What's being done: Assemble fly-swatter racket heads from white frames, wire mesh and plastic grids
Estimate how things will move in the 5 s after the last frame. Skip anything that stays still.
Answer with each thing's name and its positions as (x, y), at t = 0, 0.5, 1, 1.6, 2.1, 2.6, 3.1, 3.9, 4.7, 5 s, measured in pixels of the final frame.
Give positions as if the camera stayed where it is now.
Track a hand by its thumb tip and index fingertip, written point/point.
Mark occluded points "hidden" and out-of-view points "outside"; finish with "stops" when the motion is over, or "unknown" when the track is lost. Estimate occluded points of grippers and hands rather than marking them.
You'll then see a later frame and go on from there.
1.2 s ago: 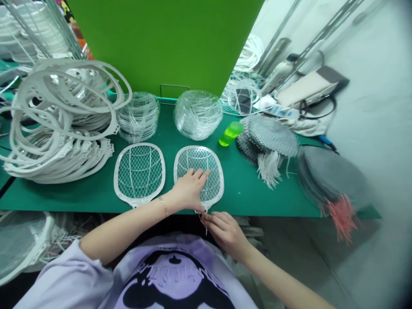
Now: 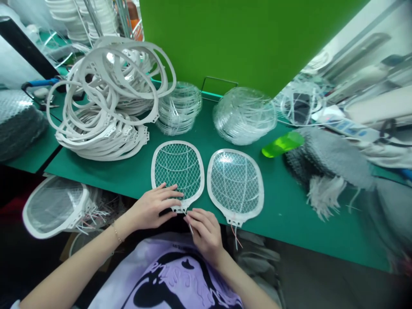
white racket half with wire mesh and clear grid: (178, 173) (178, 173) (178, 173) (178, 173) (184, 173) (243, 197) (236, 182) (238, 186) stops
left hand: (176, 213)/(180, 207) (170, 211)/(179, 210) (169, 208)/(175, 210) (160, 212)/(174, 196) (153, 198)/(156, 190) (229, 184)/(216, 179) (222, 175)/(211, 166) (240, 194)/(243, 174) (245, 181)/(242, 161) (250, 185)/(240, 151)
right hand: (188, 220)/(181, 217) (181, 227)/(170, 221) (179, 228)/(173, 227) (164, 244)/(163, 228) (194, 207)/(196, 210) (289, 187)/(272, 181) (271, 175)/(260, 170) (249, 189)/(266, 169) (244, 170)/(249, 154) (242, 166)/(245, 155)

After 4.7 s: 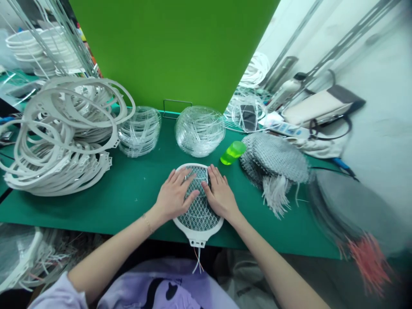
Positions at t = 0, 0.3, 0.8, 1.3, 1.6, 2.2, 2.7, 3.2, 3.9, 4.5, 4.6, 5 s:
green squeeze bottle: (233, 153) (233, 153) (233, 153) (233, 153) (233, 153) (248, 234) (236, 210) (230, 172) (185, 154) (177, 172) (177, 181) (174, 189)
left hand: (199, 195)/(197, 175) (206, 197)/(196, 165) (204, 189)/(198, 164) (208, 214)/(206, 189) (205, 213)/(207, 189) (205, 209)/(208, 189) (217, 238)/(209, 190) (218, 236)/(224, 203) (225, 228)/(222, 208) (222, 228)/(225, 203) (219, 226)/(225, 205) (210, 233)/(223, 221)
right hand: (202, 182)/(207, 167) (199, 179)/(204, 167) (201, 177)/(196, 164) (209, 185)/(213, 164) (208, 192)/(227, 171) (227, 216)/(238, 207) (227, 205)/(237, 201) (225, 163)/(235, 161) (174, 153)/(180, 146) (160, 177)/(165, 167) (158, 182)/(161, 172) (158, 197)/(159, 187)

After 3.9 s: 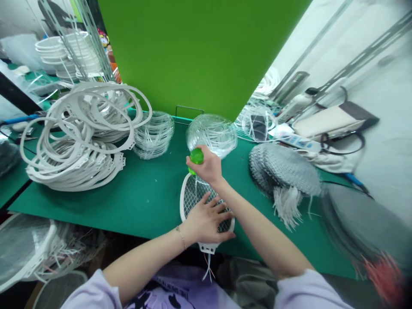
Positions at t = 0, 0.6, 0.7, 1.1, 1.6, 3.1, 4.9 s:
white racket half with wire mesh and clear grid: (207, 208) (207, 208) (207, 208) (207, 208) (207, 208) (205, 217) (39, 242)
white racket half with layered mesh and red wire: hidden hidden hidden hidden hidden (204, 219) (40, 245)
green squeeze bottle: (196, 159) (187, 175) (186, 184) (183, 192) (198, 220) (238, 156) (238, 156)
left hand: (237, 236)/(233, 215) (233, 236)/(236, 210) (230, 233)/(236, 213) (223, 239)/(235, 228) (214, 189)/(220, 177) (189, 188)/(188, 180) outside
right hand: (188, 157)/(194, 150) (175, 179)/(179, 170) (173, 185)/(176, 175) (173, 199)/(175, 189) (184, 223)/(187, 216) (236, 197)/(231, 199) (85, 169)/(88, 158)

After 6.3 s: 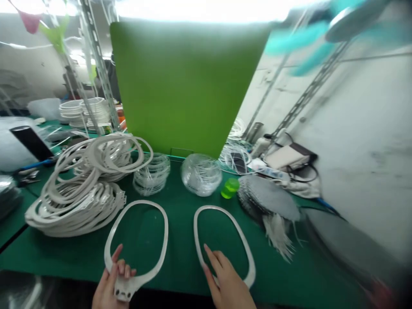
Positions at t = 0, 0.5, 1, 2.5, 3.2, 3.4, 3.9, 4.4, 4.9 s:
white oval plastic frame: (136, 246) (146, 240) stops
oval wire mesh with white lead: hidden hidden hidden (164, 238) (146, 239) (148, 238) (142, 240) (144, 240) (143, 235)
oval wire mesh with white lead: hidden hidden hidden (273, 196) (224, 245) stops
right hand: (206, 260)/(201, 242) (255, 207)/(275, 195) (287, 221)/(282, 218) (297, 192)/(299, 191) (220, 277)/(224, 264) (189, 245)/(188, 239) (164, 244)/(167, 248) (164, 242)/(168, 248) (163, 277)/(162, 259)

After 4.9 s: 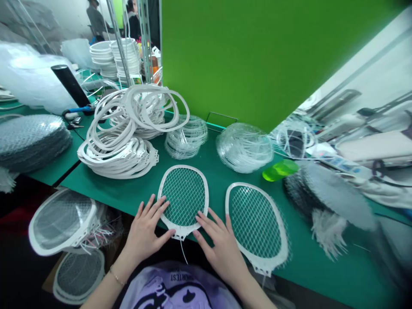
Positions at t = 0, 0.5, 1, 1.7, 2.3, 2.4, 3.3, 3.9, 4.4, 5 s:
oval wire mesh with white lead: (260, 224) (252, 220) (250, 216) (243, 219) stops
clear plastic grid: hidden hidden hidden hidden hidden hidden (179, 89) (204, 206) (176, 191) (176, 192)
clear plastic grid: hidden hidden hidden hidden hidden hidden (257, 211) (263, 220) stops
left hand: (170, 228)/(169, 202) (237, 271)/(250, 253) (232, 252)/(228, 223) (237, 252)/(237, 223) (193, 152)/(193, 138) (184, 147)/(186, 139) (148, 100)/(148, 102) (181, 239)/(182, 238) (177, 179)/(177, 167) (180, 181)/(179, 170)
right hand: (195, 232)/(193, 217) (284, 220)/(283, 224) (287, 219)/(292, 214) (273, 214)/(277, 207) (262, 164)/(256, 154) (260, 162)/(251, 158) (289, 248)/(275, 234) (240, 170)/(222, 170) (189, 166)/(187, 166) (182, 163)/(181, 165)

